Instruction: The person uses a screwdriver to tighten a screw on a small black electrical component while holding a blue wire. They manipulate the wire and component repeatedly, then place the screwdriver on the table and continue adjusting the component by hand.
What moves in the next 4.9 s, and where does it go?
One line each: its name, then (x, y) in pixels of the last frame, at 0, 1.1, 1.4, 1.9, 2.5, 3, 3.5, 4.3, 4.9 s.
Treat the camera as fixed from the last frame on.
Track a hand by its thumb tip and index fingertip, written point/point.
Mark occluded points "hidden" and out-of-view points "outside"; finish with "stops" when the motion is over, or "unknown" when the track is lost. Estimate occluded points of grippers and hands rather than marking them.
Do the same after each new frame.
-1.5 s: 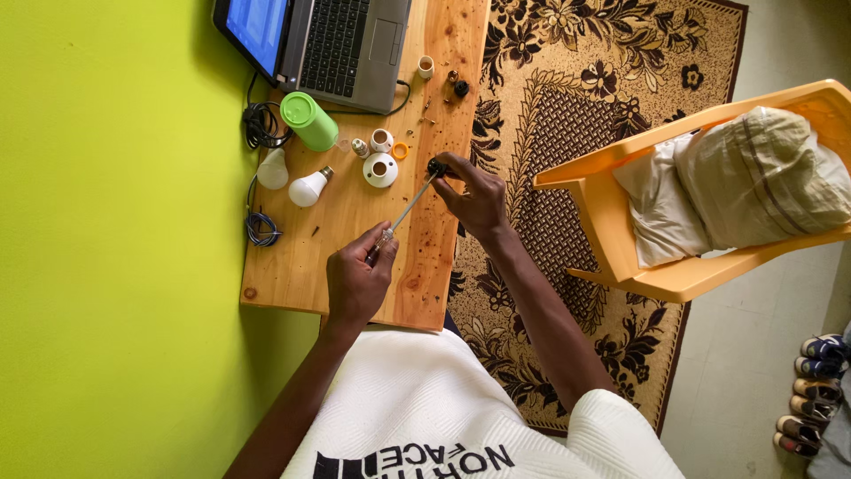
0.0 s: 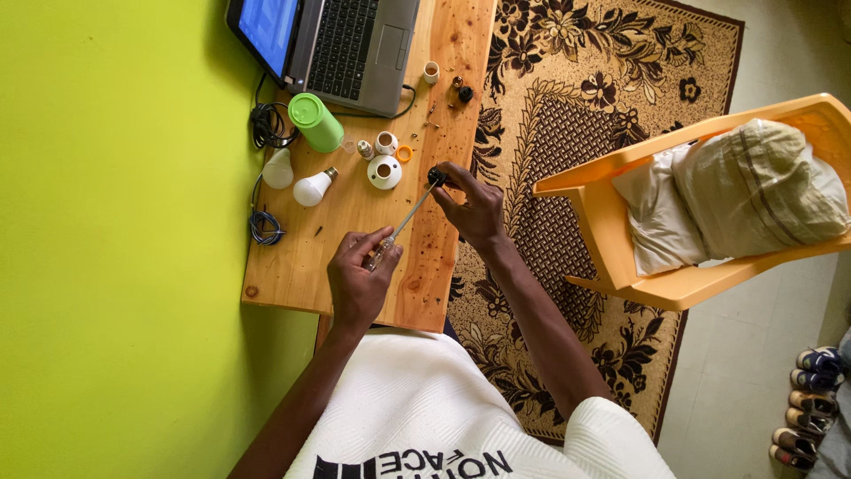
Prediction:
clear-handled screwdriver: (402, 225) (403, 191) (431, 191) (409, 186) (402, 187) (383, 186) (365, 219) (340, 242) (318, 245)
small black electrical component: (436, 177) (423, 204) (422, 217) (416, 227) (412, 230) (413, 230) (423, 225) (441, 251) (442, 263)
left hand: (397, 249)/(389, 230) (418, 222)/(406, 205) (423, 217)/(416, 208) (405, 216)/(401, 220) (401, 215)/(394, 229) (392, 209)/(382, 238) (377, 242)/(371, 242) (356, 255)/(347, 251) (295, 232)/(277, 241)
right hand: (433, 188)/(441, 166) (421, 218)/(427, 190) (418, 229)/(433, 192) (413, 238)/(410, 218) (409, 242)/(408, 221) (411, 242)/(411, 221) (424, 238)/(431, 219) (452, 249)/(447, 241) (448, 248)/(441, 257)

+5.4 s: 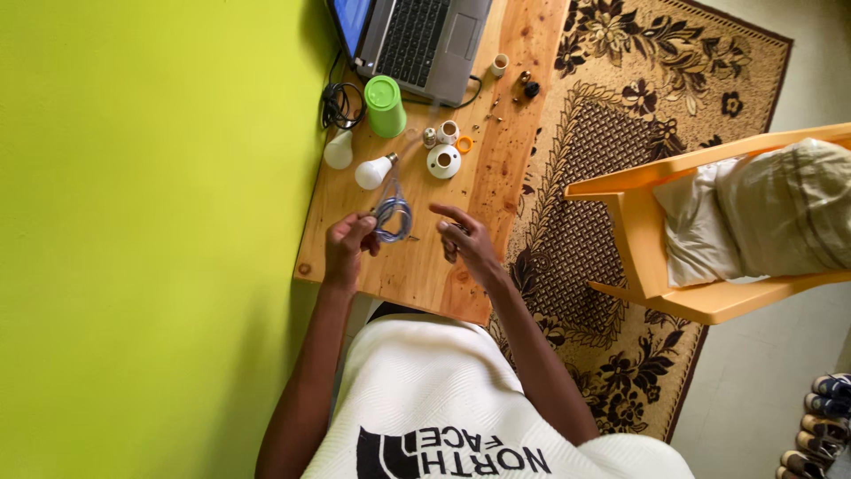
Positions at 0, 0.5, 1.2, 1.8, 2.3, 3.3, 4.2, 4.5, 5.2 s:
small black electrical component: hidden hidden hidden (494, 273) (493, 271) (529, 249) (552, 247) (555, 249) (611, 205)
blue wire: (391, 218) (433, 218) (461, 222) (481, 252) (474, 258) (507, 234) (543, 229) (550, 233) (597, 200)
left hand: (369, 220)/(377, 222) (406, 214)/(410, 210) (396, 206)/(416, 205) (439, 271)/(446, 260) (459, 262)/(461, 264) (454, 250)/(459, 222) (521, 242)/(515, 235) (539, 258)/(538, 249) (577, 223)/(568, 196)
right hand: (441, 228)/(435, 213) (447, 217)/(451, 227) (475, 221)/(467, 222) (493, 252)/(489, 250) (497, 246)/(484, 260) (536, 226)/(522, 243) (565, 225)/(545, 237) (566, 228)/(544, 237) (596, 188)/(576, 201)

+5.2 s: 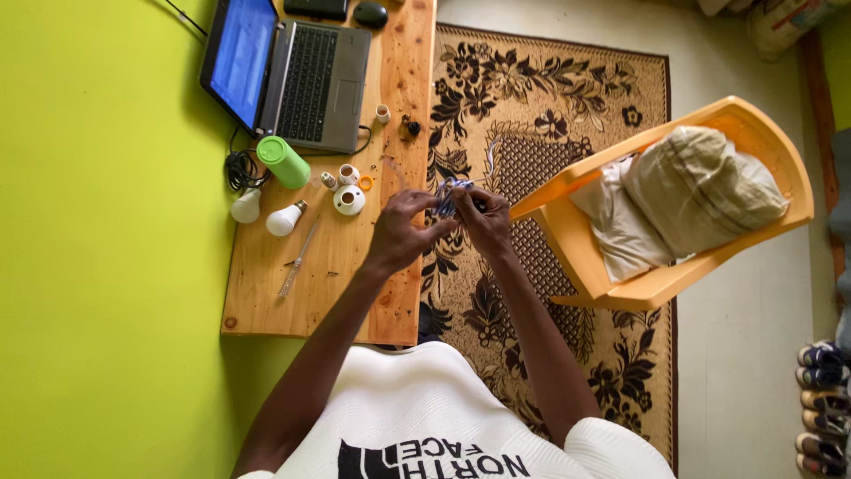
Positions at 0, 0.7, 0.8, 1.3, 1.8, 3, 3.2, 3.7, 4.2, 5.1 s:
small black electrical component: (480, 205) (496, 193) (498, 190) (512, 179) hidden hidden hidden hidden hidden (500, 148)
blue wire: (451, 200) (379, 140) (381, 142) (440, 174) (423, 158) (456, 249) (469, 278) (534, 233) (482, 213) (454, 162)
left hand: (453, 225)/(441, 205) (367, 132)/(372, 127) (377, 138)/(379, 130) (419, 147)/(434, 150) (413, 132)/(424, 126) (358, 127)/(345, 115) (505, 175)/(506, 153) (515, 196)/(529, 147) (460, 142)/(477, 148) (463, 166)/(467, 166)
right hand: (460, 193)/(453, 209) (545, 163)/(550, 189) (563, 155)/(560, 181) (477, 177)/(475, 168) (438, 152)/(432, 159) (754, 137)/(739, 153) (693, 102)/(679, 131) (533, 167)/(521, 196) (469, 208)/(476, 231) (460, 144)/(451, 143)

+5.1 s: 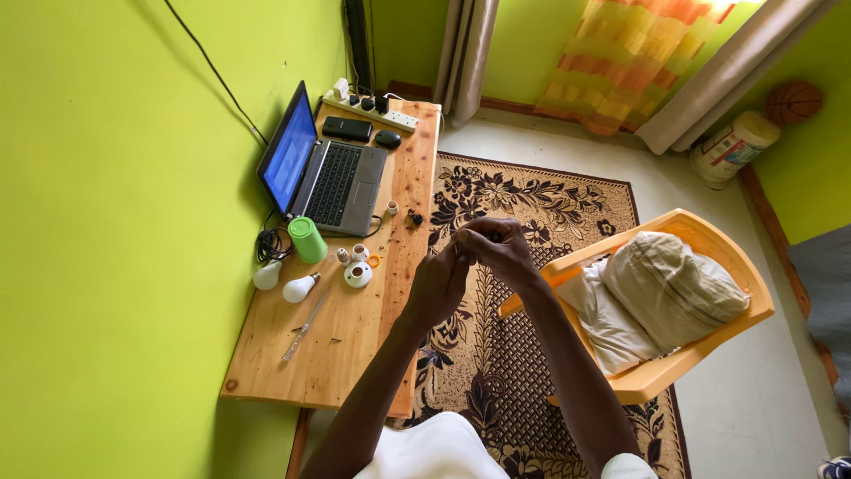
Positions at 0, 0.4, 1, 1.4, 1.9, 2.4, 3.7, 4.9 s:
small black electrical component: (495, 238) (492, 237) (488, 234) (493, 232) (500, 230) (499, 237) hidden (484, 256)
left hand: (466, 250)/(470, 252) (452, 238)/(461, 237) (447, 237)/(452, 246) (447, 236)/(453, 241) (441, 233)/(457, 241) (454, 248)/(456, 242) (457, 250)/(453, 249) (452, 251)/(446, 247)
right hand: (463, 235)/(456, 235) (467, 227)/(460, 227) (467, 227)/(459, 227) (470, 220)/(468, 228) (469, 225)/(471, 222) (467, 234)/(464, 230) (466, 248)/(468, 261) (459, 250)/(466, 268)

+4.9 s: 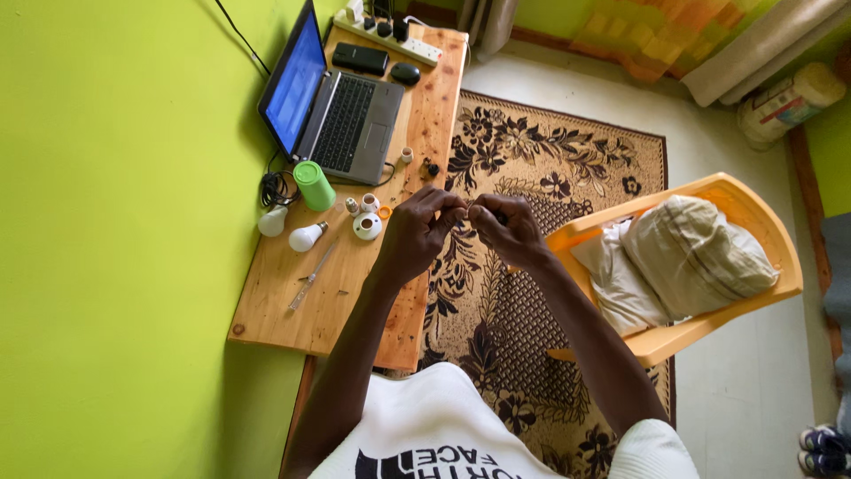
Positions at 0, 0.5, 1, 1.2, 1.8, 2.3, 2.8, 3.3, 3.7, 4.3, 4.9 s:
small black electrical component: (500, 218) (501, 223) (510, 221) (514, 220) (525, 218) (525, 217) (525, 217) (525, 216) hidden hidden hidden
left hand: (467, 211)/(460, 206) (459, 202)/(452, 206) (461, 205)/(459, 210) (462, 211)/(464, 214) (461, 215)/(463, 221) stops
right hand: (474, 210)/(479, 229) (469, 210)/(471, 198) (468, 217)/(464, 204) (470, 215)/(471, 210) (495, 205)/(488, 198) (477, 226)/(473, 213) (474, 219)/(483, 223) (498, 199)/(493, 196) (472, 224)/(473, 213) (497, 200)/(486, 226) (479, 217)/(486, 224)

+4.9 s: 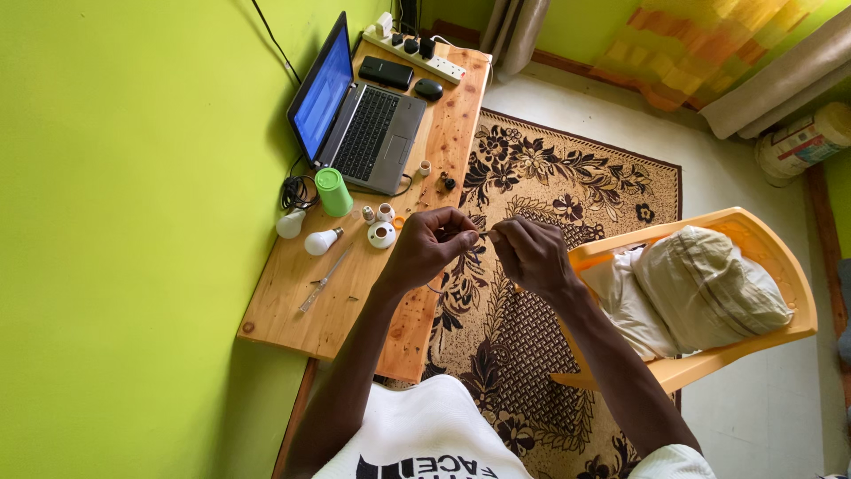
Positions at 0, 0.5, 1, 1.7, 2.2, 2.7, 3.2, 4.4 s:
blue wire: (480, 234) (476, 236) (484, 207) (520, 233) (515, 284) (487, 292) (498, 303) (471, 227)
left hand: (473, 236)/(473, 235) (471, 222)/(470, 221) (491, 196)/(492, 194) (515, 249)/(524, 268) (512, 282)/(513, 323) (484, 230)/(495, 236) (495, 277)/(508, 304) (466, 242)/(475, 252)
right hand: (493, 232)/(499, 239) (494, 238)/(479, 227) (452, 277)/(452, 275) (587, 226)/(575, 251) (586, 220)/(574, 226) (490, 340)/(480, 355) (537, 256)/(532, 273) (492, 235)/(490, 227)

